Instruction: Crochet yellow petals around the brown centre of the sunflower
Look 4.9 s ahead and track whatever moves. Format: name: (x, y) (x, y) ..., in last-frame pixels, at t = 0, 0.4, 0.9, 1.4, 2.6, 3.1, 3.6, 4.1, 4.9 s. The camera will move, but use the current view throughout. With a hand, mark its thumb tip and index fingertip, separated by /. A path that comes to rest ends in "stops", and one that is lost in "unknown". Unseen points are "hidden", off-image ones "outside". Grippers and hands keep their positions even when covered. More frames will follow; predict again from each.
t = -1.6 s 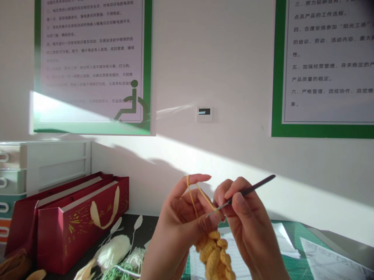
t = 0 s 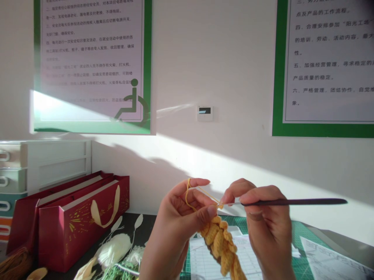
crochet hook with dark handle: (280, 202) (287, 213) (269, 241) (267, 227) (254, 206) (272, 207) (244, 193) (253, 188) (287, 229)
yellow crocheted sunflower with brown centre: (221, 243) (221, 243) (221, 244) (221, 237) (221, 241) (214, 248) (222, 243) (223, 241) (226, 242)
left hand: (223, 207)/(208, 183) (222, 205)/(208, 182) (220, 206)/(206, 179) (219, 198)/(196, 170) (222, 201)/(202, 178) (223, 217)/(212, 180) (224, 205)/(211, 184) (223, 206)/(213, 190) (224, 207)/(211, 187)
right hand: (250, 201)/(245, 204) (247, 209)/(242, 209) (233, 220)/(233, 216) (228, 209)/(226, 206) (222, 201)/(222, 205) (248, 205)/(244, 207) (229, 195)/(225, 199) (244, 191)/(238, 194) (245, 215)/(238, 214)

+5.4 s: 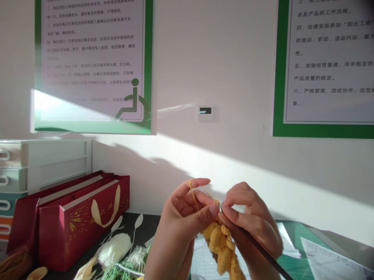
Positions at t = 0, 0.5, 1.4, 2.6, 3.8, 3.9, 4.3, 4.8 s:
crochet hook with dark handle: (257, 247) (269, 201) (267, 230) (246, 189) (285, 222) (288, 235) (270, 247) (239, 238)
yellow crocheted sunflower with brown centre: (221, 245) (215, 241) (215, 247) (222, 245) (219, 239) (219, 239) (219, 230) (208, 218)
left hand: (226, 206)/(210, 182) (221, 202)/(205, 182) (226, 214)/(217, 184) (226, 218)/(209, 218) (223, 211)/(214, 199) (223, 212)/(213, 199) (220, 210)/(213, 187) (219, 197)/(206, 178)
right hand: (222, 212)/(222, 216) (243, 197)/(237, 199) (229, 215)/(232, 214) (239, 191)/(235, 196) (241, 214)/(234, 215) (240, 219)/(231, 220) (224, 214)/(216, 214) (223, 205)/(220, 207)

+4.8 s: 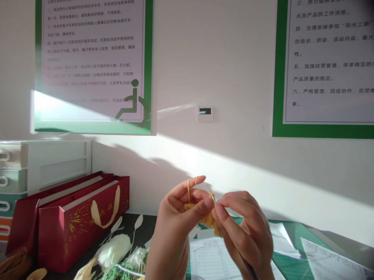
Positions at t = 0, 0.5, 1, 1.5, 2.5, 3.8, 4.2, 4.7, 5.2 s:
crochet hook with dark handle: (238, 237) (266, 198) (259, 222) (260, 194) (244, 187) (269, 206) (254, 189) (256, 190) (245, 190)
yellow crocheted sunflower with brown centre: (207, 218) (208, 224) (215, 232) (214, 251) (216, 234) (218, 233) (214, 230) (216, 247) (213, 231)
left hand: (218, 197)/(205, 178) (215, 202)/(206, 188) (224, 215)/(194, 214) (222, 232)/(207, 218) (225, 210)/(211, 179) (225, 204)/(207, 177) (222, 206)/(207, 182) (222, 220)/(216, 185) (221, 213)/(212, 184)
right hand: (223, 205)/(219, 207) (242, 196)/(237, 199) (221, 207)/(221, 210) (251, 197)/(245, 203) (236, 190)/(231, 194) (238, 202)/(234, 205) (237, 192)/(233, 196) (240, 194)/(236, 199) (236, 195)/(232, 201)

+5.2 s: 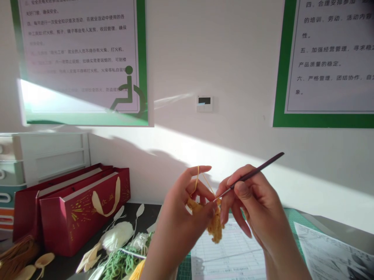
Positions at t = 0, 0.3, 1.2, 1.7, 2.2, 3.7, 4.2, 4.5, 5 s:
crochet hook with dark handle: (247, 177) (254, 177) (271, 190) (275, 216) (247, 239) (245, 190) (267, 194) (234, 181) (241, 175)
yellow crocheted sunflower with brown centre: (212, 219) (215, 229) (216, 231) (216, 225) (209, 219) (207, 214) (209, 226) (208, 227) (213, 217)
left hand: (220, 201)/(211, 172) (226, 209)/(217, 175) (225, 211)/(215, 176) (222, 207)/(211, 170) (216, 187)/(198, 160) (214, 190)/(190, 160) (217, 196)/(198, 160) (219, 201)/(206, 173) (220, 196)/(206, 169)
right hand: (237, 182)/(232, 188) (242, 183)/(237, 189) (243, 196)/(238, 199) (232, 208)/(226, 209) (218, 198)/(217, 195) (218, 187)/(220, 193) (236, 188)/(232, 190) (232, 173)/(228, 188) (228, 178)/(223, 182)

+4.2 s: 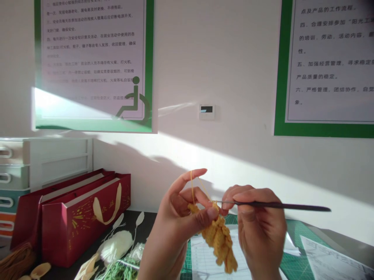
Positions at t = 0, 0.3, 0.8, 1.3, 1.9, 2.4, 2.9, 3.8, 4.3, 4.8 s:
crochet hook with dark handle: (270, 205) (239, 192) (246, 187) (252, 186) (272, 201) (273, 240) (270, 244) (248, 242) (266, 196) (239, 189)
yellow crocheted sunflower with brown centre: (217, 235) (217, 236) (220, 226) (216, 223) (215, 226) (213, 224) (215, 227) (208, 212) (211, 223) (211, 228)
left hand: (225, 207)/(205, 170) (227, 211)/(213, 183) (227, 206)/(212, 179) (222, 205)/(211, 184) (222, 206)/(210, 183) (218, 203)/(207, 182) (221, 206)/(205, 179) (217, 197)/(198, 165) (222, 205)/(205, 171) (213, 192)/(208, 173)
right hand: (241, 199)/(238, 200) (237, 184)/(233, 199) (233, 189)/(229, 192) (239, 188)/(237, 193) (240, 200)/(236, 203) (232, 218)/(223, 219) (230, 222)/(225, 219) (223, 208)/(219, 210) (244, 196)/(239, 198) (230, 185)/(228, 197)

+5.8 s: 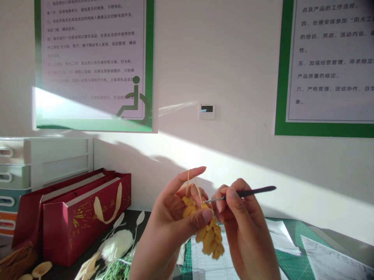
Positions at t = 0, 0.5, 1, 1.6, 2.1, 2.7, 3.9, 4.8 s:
crochet hook with dark handle: (241, 194) (247, 200) (274, 240) (239, 191) (251, 190) (260, 185) (291, 200) (286, 220)
yellow crocheted sunflower with brown centre: (207, 230) (210, 222) (215, 226) (216, 227) (217, 224) (224, 226) (221, 233) (221, 226)
left hand: (217, 209)/(202, 170) (221, 204)/(200, 170) (227, 208)/(207, 171) (225, 213)/(215, 186) (228, 210)/(213, 177) (234, 218)/(219, 178) (229, 217)/(221, 182) (232, 217)/(217, 177)
right hand: (230, 189)/(230, 207) (226, 196)/(228, 205) (228, 211)/(226, 215) (236, 187)/(232, 202) (232, 193)/(229, 196) (245, 186)/(242, 191) (256, 200)/(250, 202) (236, 210)/(233, 209)

